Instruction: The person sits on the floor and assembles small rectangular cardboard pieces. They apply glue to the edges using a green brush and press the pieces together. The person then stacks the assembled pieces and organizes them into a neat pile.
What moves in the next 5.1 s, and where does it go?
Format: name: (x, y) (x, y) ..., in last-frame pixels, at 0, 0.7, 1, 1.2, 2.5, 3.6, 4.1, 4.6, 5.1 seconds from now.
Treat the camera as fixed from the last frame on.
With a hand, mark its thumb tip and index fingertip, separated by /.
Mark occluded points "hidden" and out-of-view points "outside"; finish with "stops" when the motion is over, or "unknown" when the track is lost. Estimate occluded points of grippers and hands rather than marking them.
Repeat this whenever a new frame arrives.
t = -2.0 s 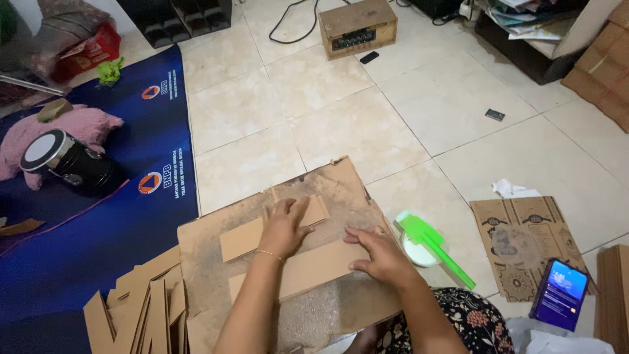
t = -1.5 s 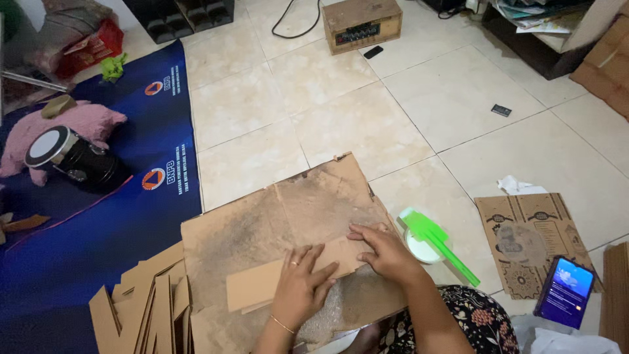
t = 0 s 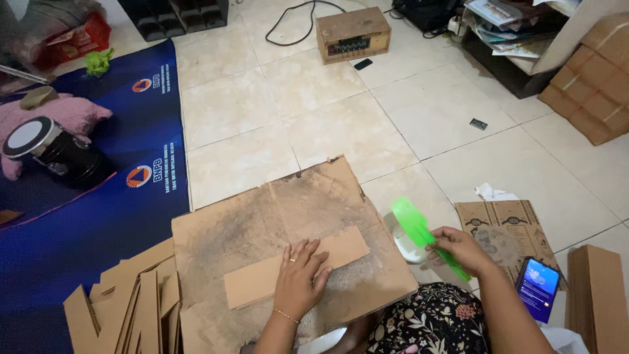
green plastic glue spatula: (427, 236) (442, 246) (442, 243) (446, 246) (393, 229) (383, 217) (371, 225) (378, 226) (398, 213)
right hand: (436, 241)/(427, 239) (442, 248)/(435, 248) (446, 245)/(440, 245) (452, 248)/(449, 248) (389, 236)/(375, 237) (382, 224)/(367, 226) (365, 238)/(367, 238) (372, 238)/(373, 237) (391, 225)/(389, 227)

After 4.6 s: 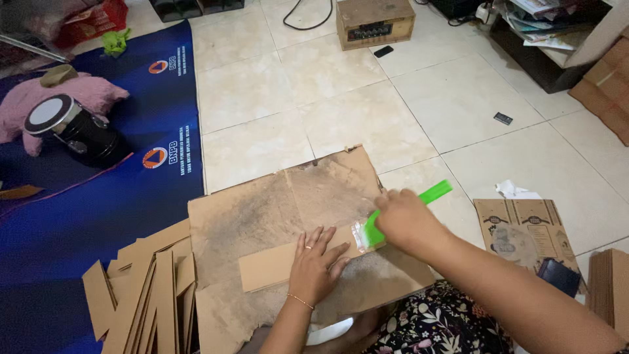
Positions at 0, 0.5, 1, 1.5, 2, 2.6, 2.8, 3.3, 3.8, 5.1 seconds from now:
green plastic glue spatula: (397, 215) (418, 203) (460, 194) (454, 227) (456, 225) (402, 207) (423, 198) (390, 215) (398, 212) (414, 217)
right hand: (390, 227)/(391, 226) (409, 215)/(407, 217) (455, 201)/(449, 201) (443, 230)/(444, 230) (447, 227)/(448, 228) (395, 216)/(384, 216) (408, 213)/(409, 215) (383, 228)/(386, 227) (385, 225)/(385, 222) (413, 227)/(401, 229)

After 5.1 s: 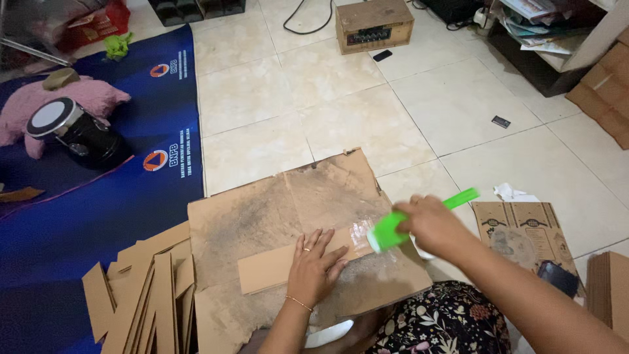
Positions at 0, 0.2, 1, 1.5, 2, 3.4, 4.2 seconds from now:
green plastic glue spatula: (413, 221) (432, 217) (421, 217) (436, 236) (425, 241) (421, 251) (421, 251)
brown cardboard strip: (310, 257) (310, 257) (310, 257) (309, 257) (303, 274) (305, 310) (292, 321)
left hand: (347, 264)/(346, 248) (346, 266)/(347, 250) (347, 264)/(347, 250) (343, 260)/(327, 231) (329, 245)/(321, 238) (308, 279)/(308, 275) (282, 275)/(282, 278)
right hand: (411, 232)/(399, 233) (426, 228)/(409, 229) (405, 234)/(420, 222) (435, 233)/(431, 226) (429, 236)/(440, 225) (327, 262)/(319, 257) (317, 286)/(313, 270)

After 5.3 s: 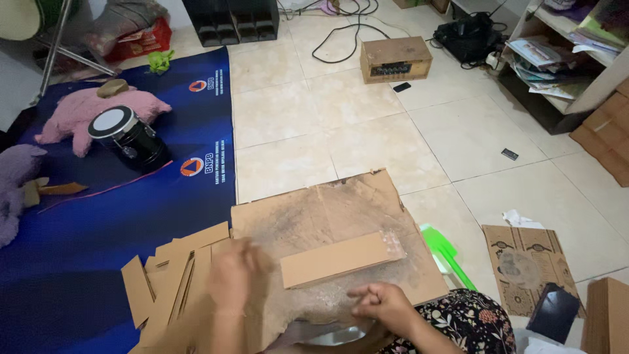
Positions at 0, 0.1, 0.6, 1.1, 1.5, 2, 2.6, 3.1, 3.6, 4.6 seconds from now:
brown cardboard strip: (201, 313) (172, 312) hidden hidden hidden hidden hidden hidden hidden hidden
brown cardboard strip: (340, 259) (340, 259) (339, 263) (327, 288) (323, 292) (342, 315) (351, 312) (357, 311) (341, 301) (355, 311)
left hand: (249, 249)/(251, 245) (241, 229)/(238, 223) (365, 275)/(359, 234) (364, 276)/(367, 264) (361, 281)/(364, 268) (361, 286)/(360, 278) (356, 286)/(356, 285) (359, 271)/(358, 274) (335, 256)/(334, 255) (352, 272)/(353, 273)
right hand: (357, 309)/(352, 293) (364, 310)/(358, 295) (393, 293)/(384, 282) (388, 253)/(385, 240) (383, 269)/(382, 257) (386, 273)/(379, 252) (381, 276)/(372, 269) (368, 285)/(366, 268) (380, 272)/(378, 255) (363, 281)/(362, 261)

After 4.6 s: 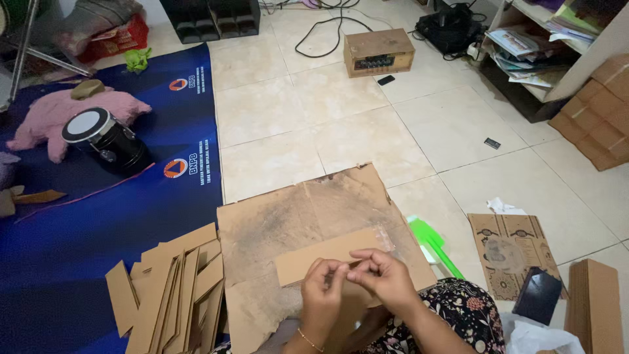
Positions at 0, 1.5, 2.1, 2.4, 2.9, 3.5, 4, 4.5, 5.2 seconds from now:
brown cardboard strip: (332, 252) (350, 281) (348, 305) (354, 304) (358, 308) (346, 310) (327, 297) (206, 311) hidden
brown cardboard strip: hidden (335, 254) (335, 254) (335, 254) (335, 254) (335, 254) (335, 254) (336, 260) (340, 289)
left hand: (342, 268)/(343, 270) (364, 264)/(361, 254) (363, 275)/(360, 270) (360, 277)/(358, 274) (358, 268)/(356, 270) (346, 264)/(345, 262) (322, 261)/(322, 261) (363, 268)/(351, 234) (358, 270)/(359, 261)
right hand: (353, 276)/(351, 257) (395, 256)/(396, 243) (387, 258)/(384, 244) (382, 266)/(373, 261) (365, 282)/(363, 262) (382, 273)/(379, 260) (363, 294)/(359, 279) (378, 303)/(373, 291) (393, 253)/(389, 242)

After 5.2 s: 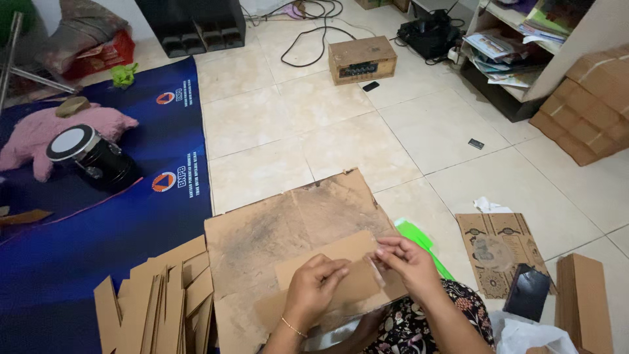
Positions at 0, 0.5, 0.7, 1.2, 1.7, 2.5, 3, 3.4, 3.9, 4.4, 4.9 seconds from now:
brown cardboard strip: (329, 290) (320, 303) (320, 304) (336, 312) (332, 313) (336, 308) (343, 311) (334, 313) (337, 311) (187, 313) hidden
left hand: (347, 271)/(348, 261) (347, 280)/(349, 271) (348, 280)/(348, 272) (347, 282)/(348, 281) (342, 286)/(342, 280) (340, 286)/(342, 281) (345, 285)/(344, 282) (331, 269)/(332, 274) (335, 274)/(335, 273) (266, 251)/(244, 238) (362, 246)/(355, 234)
right hand: (382, 253)/(379, 242) (370, 264)/(368, 246) (370, 265)/(365, 246) (377, 263)/(367, 253) (368, 267)/(363, 255) (370, 266)/(358, 259) (355, 284)/(353, 270) (360, 291)/(356, 276) (362, 275)/(357, 261) (369, 307)/(363, 294) (382, 294)/(374, 284)

